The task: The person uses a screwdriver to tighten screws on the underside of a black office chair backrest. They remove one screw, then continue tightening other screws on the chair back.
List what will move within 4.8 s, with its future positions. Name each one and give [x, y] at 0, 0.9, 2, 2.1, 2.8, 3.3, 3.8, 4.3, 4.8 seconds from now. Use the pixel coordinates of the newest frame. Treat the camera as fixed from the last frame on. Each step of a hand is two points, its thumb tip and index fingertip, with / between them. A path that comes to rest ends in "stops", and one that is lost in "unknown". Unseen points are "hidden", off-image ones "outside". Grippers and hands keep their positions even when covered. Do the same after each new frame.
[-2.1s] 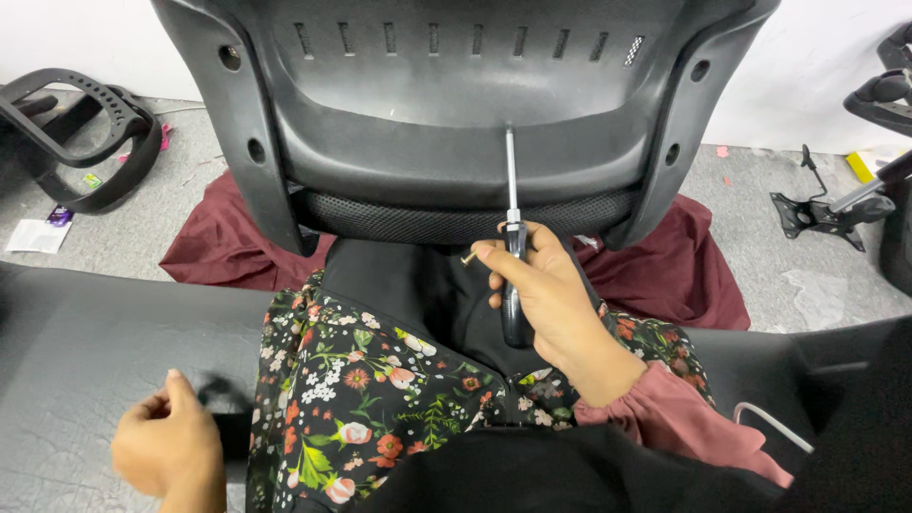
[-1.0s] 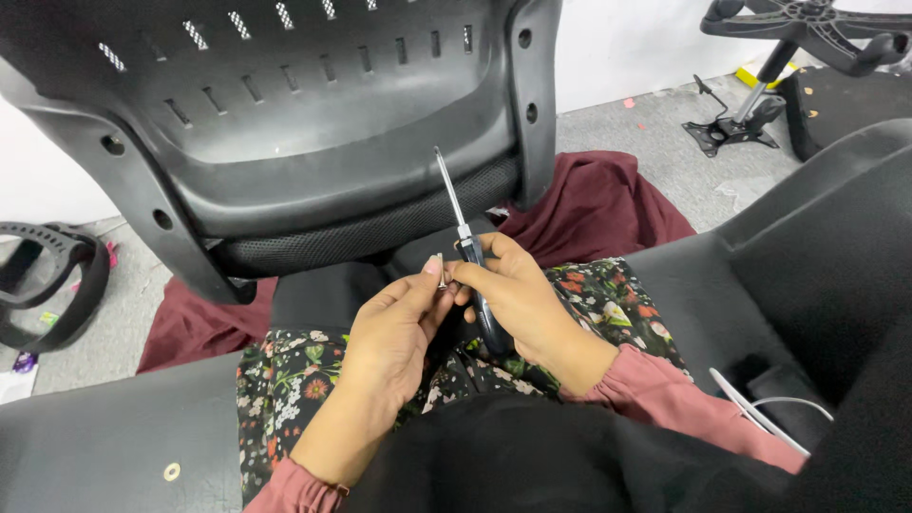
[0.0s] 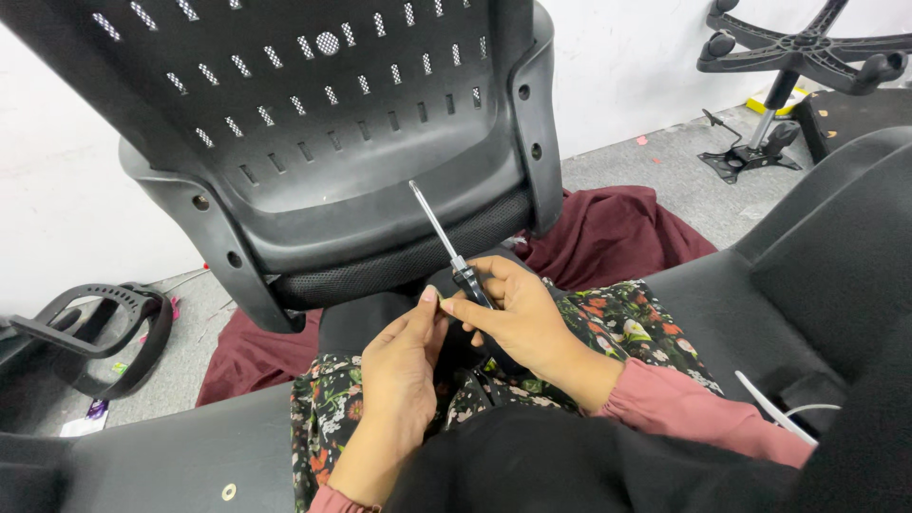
black-handled screwdriver: [463, 274] [573, 205] [622, 162] [622, 159] [598, 119] [563, 87] [553, 70] stops
brass screw: [476, 266] [542, 194] [579, 143] [576, 143] [543, 124] [520, 86] [513, 75] stops
left hand: [427, 293]/[440, 301] [225, 476]/[203, 488] [427, 190]/[447, 226] [419, 193]/[439, 218] [407, 197]/[373, 204] [452, 219]/[415, 165] [448, 205]/[416, 158] [426, 202]/[415, 157] [431, 204]/[414, 162]
right hand: [450, 304]/[452, 277] [571, 204]/[556, 195] [601, 141]/[593, 138] [597, 144]/[589, 139] [564, 124]/[562, 115] [528, 99]/[533, 95] [520, 81]/[523, 80] [519, 81]/[521, 82] [520, 72]/[521, 75]

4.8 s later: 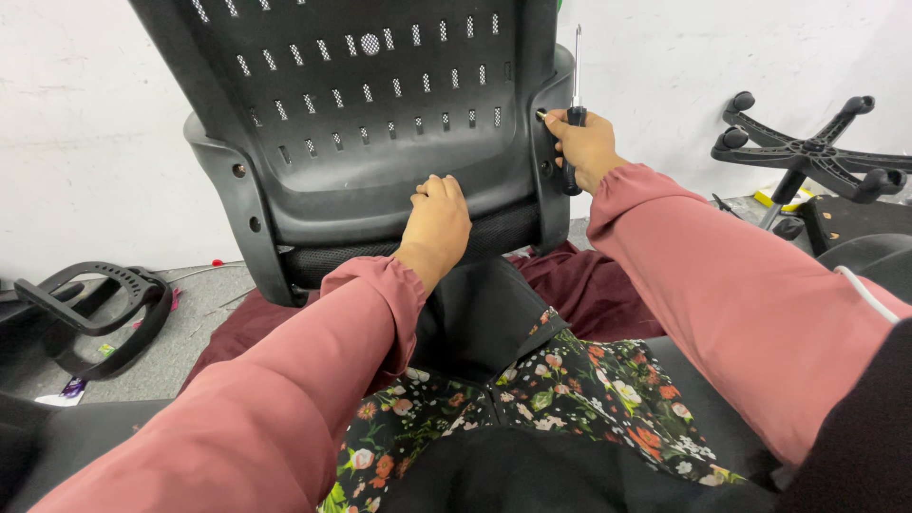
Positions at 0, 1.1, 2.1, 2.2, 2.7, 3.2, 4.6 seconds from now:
black-handled screwdriver: [576, 114] [567, 118] [588, 179] [585, 177] [584, 174] stops
left hand: [454, 218]/[445, 179] [467, 225]/[445, 178] [461, 242]/[450, 186] [460, 244]/[449, 188] [460, 243]/[449, 187] [460, 243]/[449, 187] [577, 151]/[590, 168]
right hand: [549, 117]/[549, 119] [540, 115]/[572, 119] [595, 199]/[596, 185] [593, 196]/[593, 181] [591, 194]/[598, 168] [616, 192]/[594, 166] [606, 190]/[589, 161]

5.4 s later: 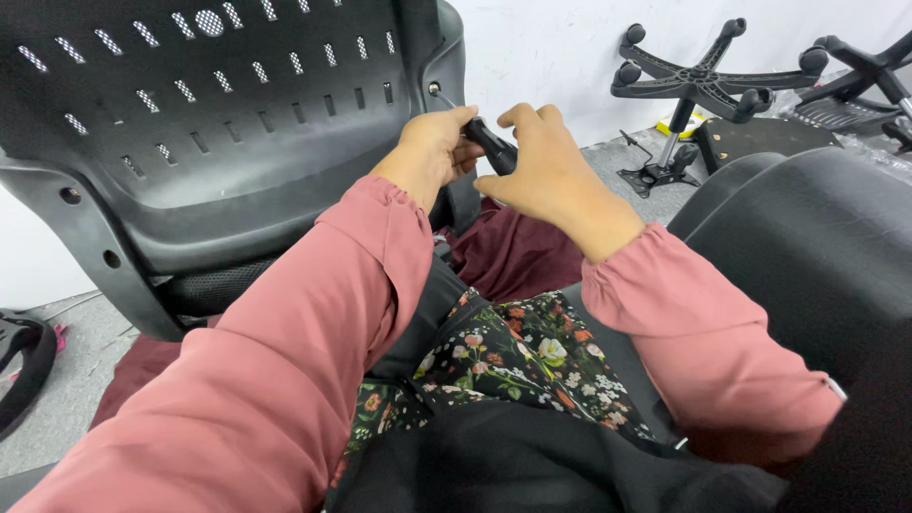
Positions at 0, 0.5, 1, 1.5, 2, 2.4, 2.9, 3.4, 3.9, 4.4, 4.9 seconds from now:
black-handled screwdriver: [477, 131] [473, 130] [481, 126] [472, 143] [473, 132] [482, 135] [480, 126] [483, 119] [495, 122] [490, 121] [479, 125]
left hand: [472, 107]/[475, 125] [473, 108]/[484, 110] [470, 101]/[492, 119] [468, 103]/[480, 142] [479, 94]/[476, 133] [487, 99]/[494, 128] [466, 87]/[488, 136] [477, 80]/[486, 129] [488, 92]/[486, 128] [481, 86]/[498, 127] [480, 95]/[484, 119]
right hand: [489, 172]/[503, 121] [487, 116]/[489, 136] [515, 111]/[488, 132] [496, 144]/[480, 158] [484, 146]/[487, 155] [496, 123]/[508, 143] [506, 113]/[475, 133] [502, 118]/[500, 146] [496, 135]/[520, 143] [493, 126]/[525, 108] [489, 122]/[498, 149]

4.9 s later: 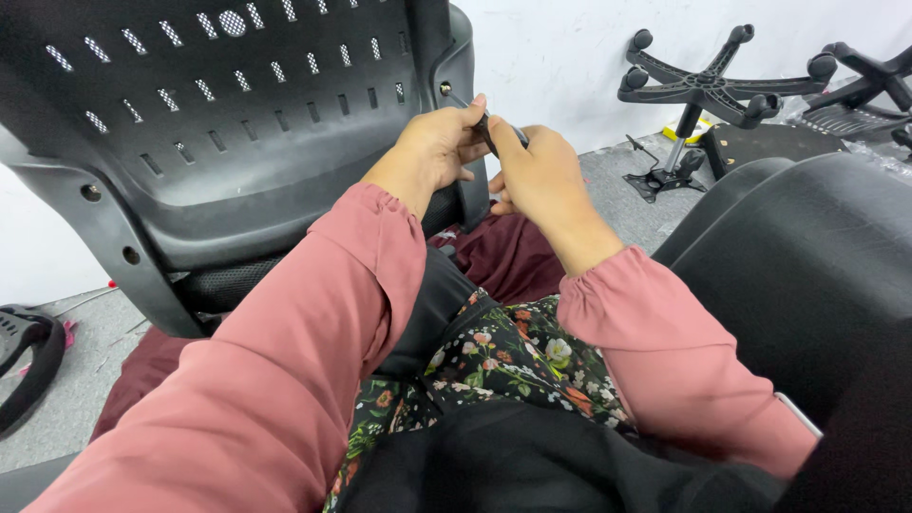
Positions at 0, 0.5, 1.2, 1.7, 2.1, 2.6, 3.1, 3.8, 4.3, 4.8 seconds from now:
left hand: [487, 96]/[490, 120] [490, 95]/[496, 124] [492, 105]/[499, 125] [475, 105]/[495, 132] [488, 90]/[482, 121] [500, 95]/[494, 118] [484, 104]/[504, 127] [485, 107]/[497, 121] [446, 151]/[422, 127] [418, 200]/[401, 160]
right hand: [496, 122]/[505, 149] [504, 112]/[500, 145] [513, 130]/[509, 135] [478, 140]/[488, 148] [488, 121]/[515, 117] [496, 146]/[533, 111] [524, 107]/[512, 132] [524, 110]/[505, 148] [508, 128]/[487, 145] [496, 139]/[485, 137]

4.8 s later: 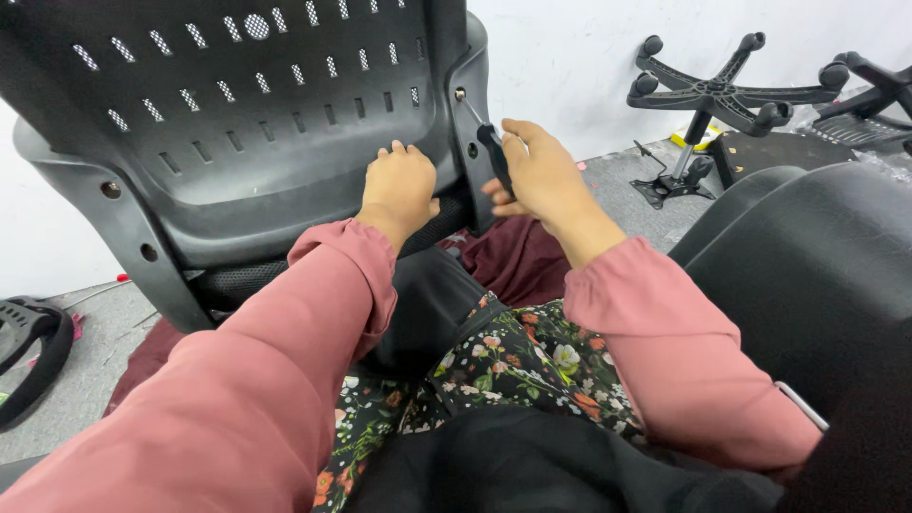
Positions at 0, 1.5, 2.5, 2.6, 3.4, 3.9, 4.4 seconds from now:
black-handled screwdriver: [487, 138] [476, 144] [483, 153] [480, 155] [476, 162] [489, 158] [493, 150]
left hand: [427, 205]/[411, 164] [466, 135]/[476, 169] [486, 132]/[492, 149] [486, 137]/[484, 152] [483, 151]/[480, 167] [488, 138]/[500, 162] [487, 117]/[504, 161]
right hand: [507, 145]/[495, 143] [488, 148]/[480, 158] [470, 182]/[528, 142] [470, 200]/[525, 145] [465, 209]/[487, 178] [506, 160]/[491, 176] [516, 147]/[493, 169]

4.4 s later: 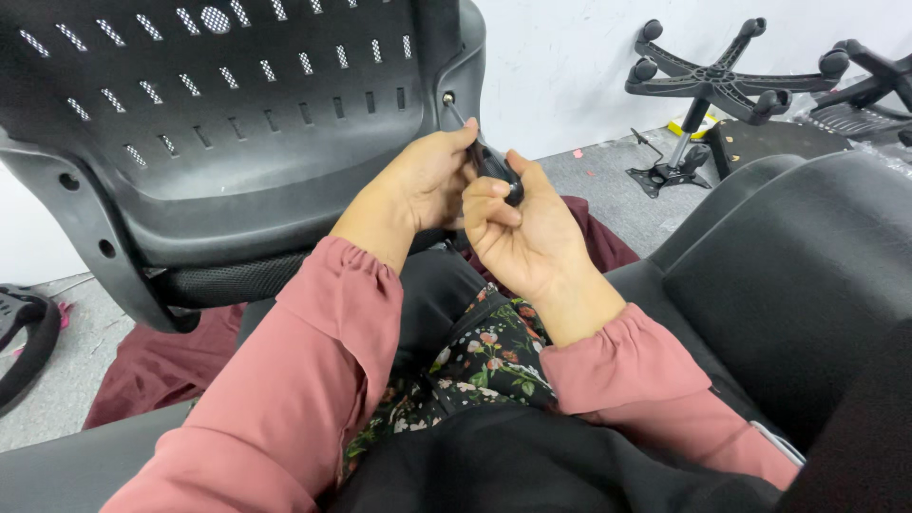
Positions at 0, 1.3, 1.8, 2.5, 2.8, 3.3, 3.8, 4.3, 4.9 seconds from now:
black-handled screwdriver: [482, 154] [487, 156] [473, 166] [475, 163] [487, 150] [474, 160] [481, 161] [507, 145] [499, 147]
left hand: [477, 117]/[495, 164] [485, 127]/[495, 162] [490, 140]/[471, 163] [491, 141]/[471, 165] [474, 125]/[479, 151] [476, 123]/[465, 163] [496, 127]/[493, 159] [491, 118]/[495, 151] [481, 119]/[489, 149]
right hand: [505, 153]/[480, 177] [512, 152]/[488, 177] [470, 192]/[505, 185] [471, 183]/[488, 182] [512, 149]/[485, 159] [493, 165]/[469, 175] [475, 186]/[502, 165] [502, 140]/[525, 166] [496, 150]/[526, 157]

